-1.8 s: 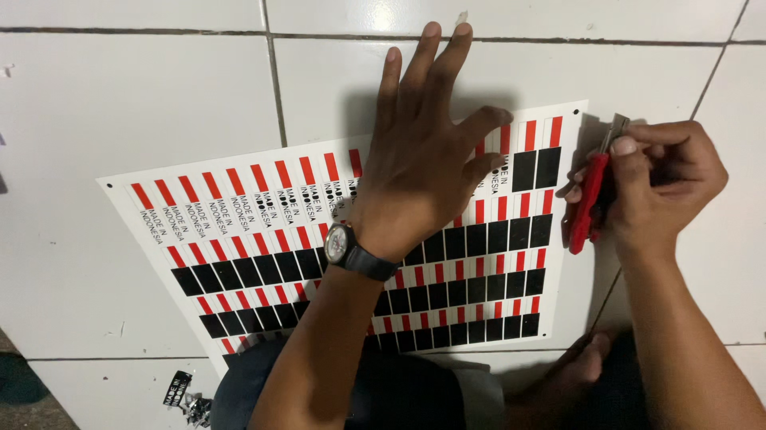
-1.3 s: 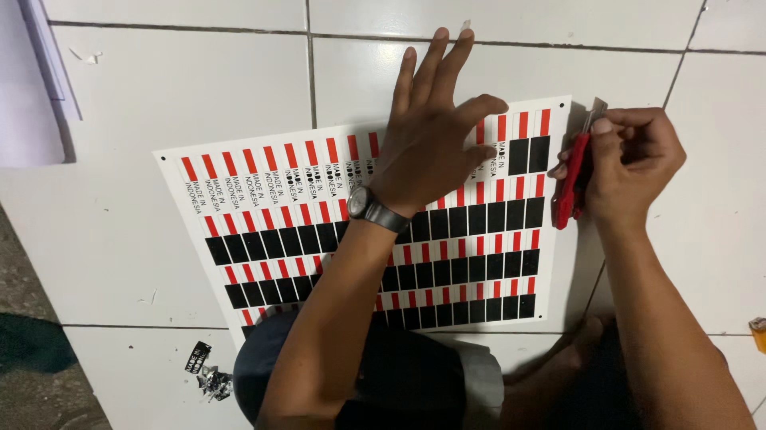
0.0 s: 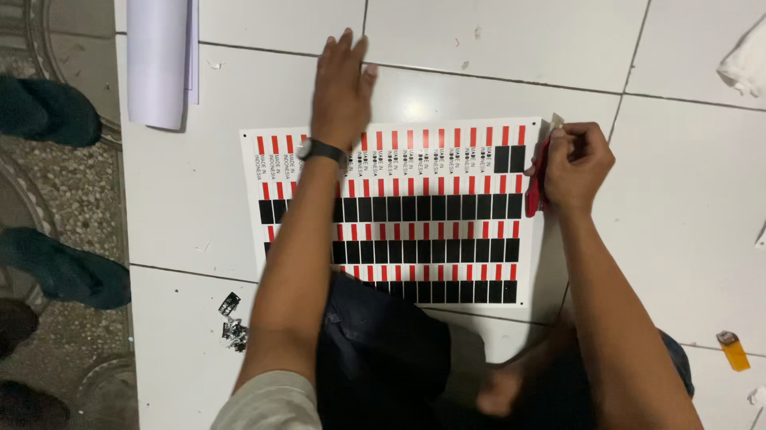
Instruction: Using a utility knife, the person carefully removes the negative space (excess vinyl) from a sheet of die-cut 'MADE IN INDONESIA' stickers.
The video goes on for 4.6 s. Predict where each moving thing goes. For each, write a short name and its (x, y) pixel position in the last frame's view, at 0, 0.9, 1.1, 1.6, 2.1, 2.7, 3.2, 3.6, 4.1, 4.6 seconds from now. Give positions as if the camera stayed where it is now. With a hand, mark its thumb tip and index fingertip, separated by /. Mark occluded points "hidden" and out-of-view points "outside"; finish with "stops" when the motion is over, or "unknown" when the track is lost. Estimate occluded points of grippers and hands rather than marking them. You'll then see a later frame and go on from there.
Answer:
red utility knife: (540, 170) (539, 171) (539, 170) (542, 169) (540, 171) (541, 168) (546, 171) (584, 163) stops
left hand: (370, 66)/(363, 37) (245, 126)/(251, 156) stops
right hand: (562, 131)/(559, 139) (560, 134)/(560, 134) (550, 136)/(550, 136) (563, 133)/(560, 135) (554, 137)/(553, 137) (563, 133)/(562, 133) (563, 136)/(569, 133) (515, 178)/(514, 153) (498, 190)/(487, 165) (506, 194)/(493, 159)

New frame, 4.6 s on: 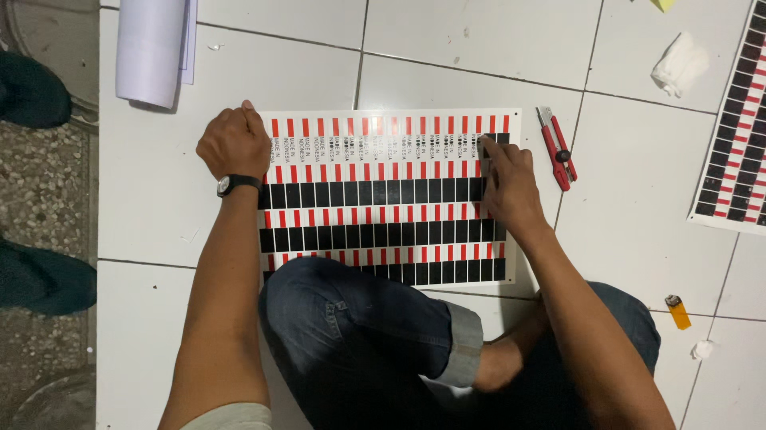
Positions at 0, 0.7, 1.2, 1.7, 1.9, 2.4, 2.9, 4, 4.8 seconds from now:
red utility knife: (557, 148) (557, 148) (557, 148) (557, 148) (557, 148) (561, 143) (561, 145) (581, 143) (577, 138)
right hand: (494, 175)/(481, 144) (491, 168)/(479, 138) (488, 180)/(475, 152) (558, 163)/(566, 155) (596, 174)/(605, 167) (576, 158)/(589, 153) (560, 158)/(576, 156) (580, 161)/(589, 165) (576, 157)/(588, 155)

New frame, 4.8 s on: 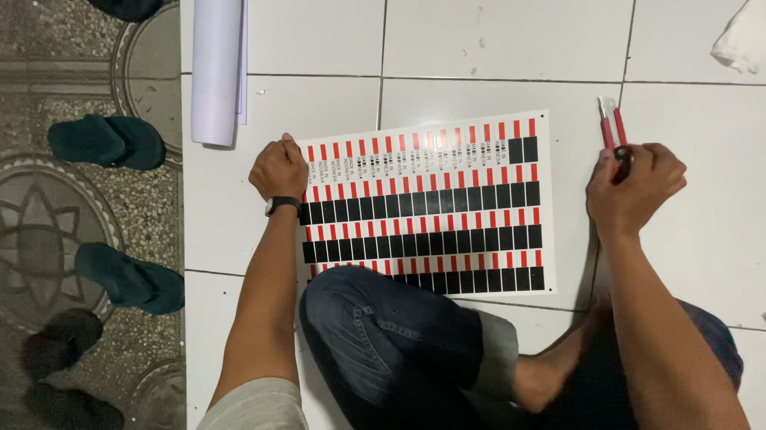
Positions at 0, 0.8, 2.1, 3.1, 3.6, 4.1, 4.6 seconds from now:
red utility knife: (614, 134) (589, 148) stops
left hand: (284, 137)/(289, 164) (279, 157)/(283, 169) (370, 327)/(354, 304) outside outside outside (393, 329)/(365, 300)
right hand: (611, 154)/(624, 152) (582, 173)/(621, 154) (611, 369)/(643, 332) unknown

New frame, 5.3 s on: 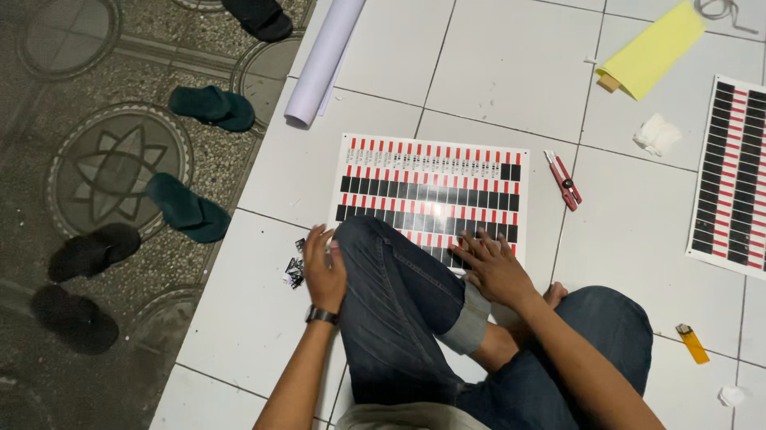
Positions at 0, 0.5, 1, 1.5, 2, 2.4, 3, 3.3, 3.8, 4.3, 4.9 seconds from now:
red utility knife: (563, 180) (563, 180) (563, 180) (563, 180) (563, 180) (563, 180) (563, 180) (559, 191) (566, 192) (544, 182) (540, 199)
partly weeded sticker sheet: (429, 199) (429, 199) (429, 199) (429, 199) (429, 199) (429, 199) (429, 199) (429, 199) (429, 208) (421, 219) (422, 215)
left hand: (336, 248)/(338, 236) (350, 326)/(346, 312) (349, 337)/(346, 327) (350, 341)/(348, 335) (352, 347)/(348, 341) (355, 342)/(345, 324) (359, 296)/(364, 298) (472, 233)/(467, 220) (516, 179)/(505, 149) (512, 188)/(505, 155) (511, 169)/(509, 148)
right hand: (465, 277)/(455, 248) (458, 266)/(451, 240) (430, 287)/(420, 271) (426, 293)/(424, 286) (525, 268)/(526, 280) (522, 266)/(522, 278) (546, 242)/(543, 257) (567, 205)/(576, 196) (560, 185)/(570, 176) (534, 163)/(538, 150) (527, 167)/(526, 167)

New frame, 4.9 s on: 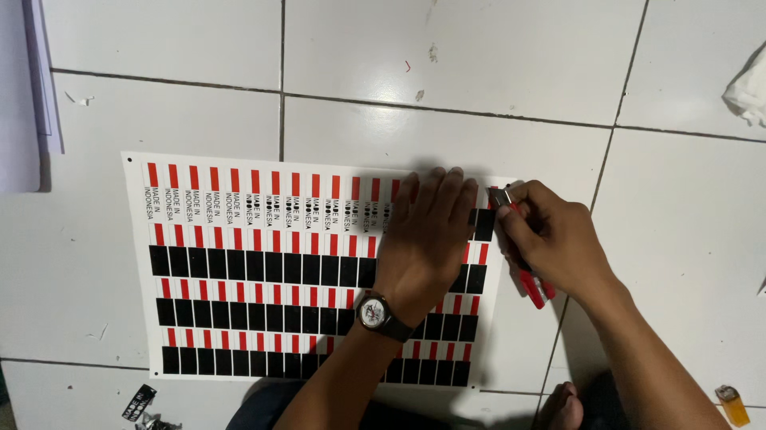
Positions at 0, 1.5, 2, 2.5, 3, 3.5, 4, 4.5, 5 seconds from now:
red utility knife: (521, 248) (529, 245) (529, 244) (533, 243) (523, 208) (518, 207) stops
left hand: (473, 224)/(474, 179) (464, 216)/(471, 185) (461, 215)/(473, 184) (452, 217)/(466, 189) (456, 207)/(462, 189) stops
right hand: (505, 214)/(503, 207) (499, 202)/(492, 210) (497, 203)/(491, 211) (507, 200)/(505, 206) (499, 193)/(506, 194) (490, 192)/(503, 195) stops

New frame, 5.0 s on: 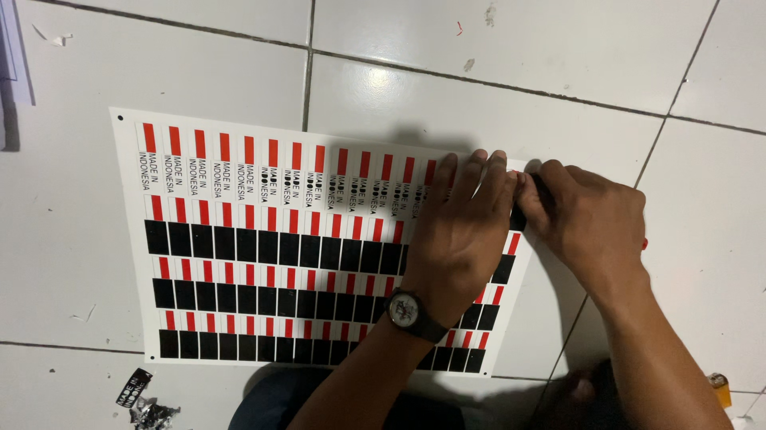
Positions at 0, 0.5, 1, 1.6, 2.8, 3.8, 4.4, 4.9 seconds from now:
red utility knife: (542, 195) (542, 198) (545, 204) (577, 224) (586, 227) (584, 250) (566, 236) (551, 225)
left hand: (498, 194)/(510, 168) (491, 196)/(504, 171) (490, 187)/(501, 165) (504, 189)/(506, 189) (489, 192)/(496, 194) (478, 189)/(492, 194) (479, 190)/(481, 186) (494, 186)/(494, 186)
right hand: (530, 174)/(540, 180) (528, 174)/(541, 188) (527, 179)/(540, 192) (528, 200)/(552, 224) (530, 223)/(529, 201) (569, 257)/(564, 232) (426, 207)/(437, 201) (535, 228)/(538, 206)

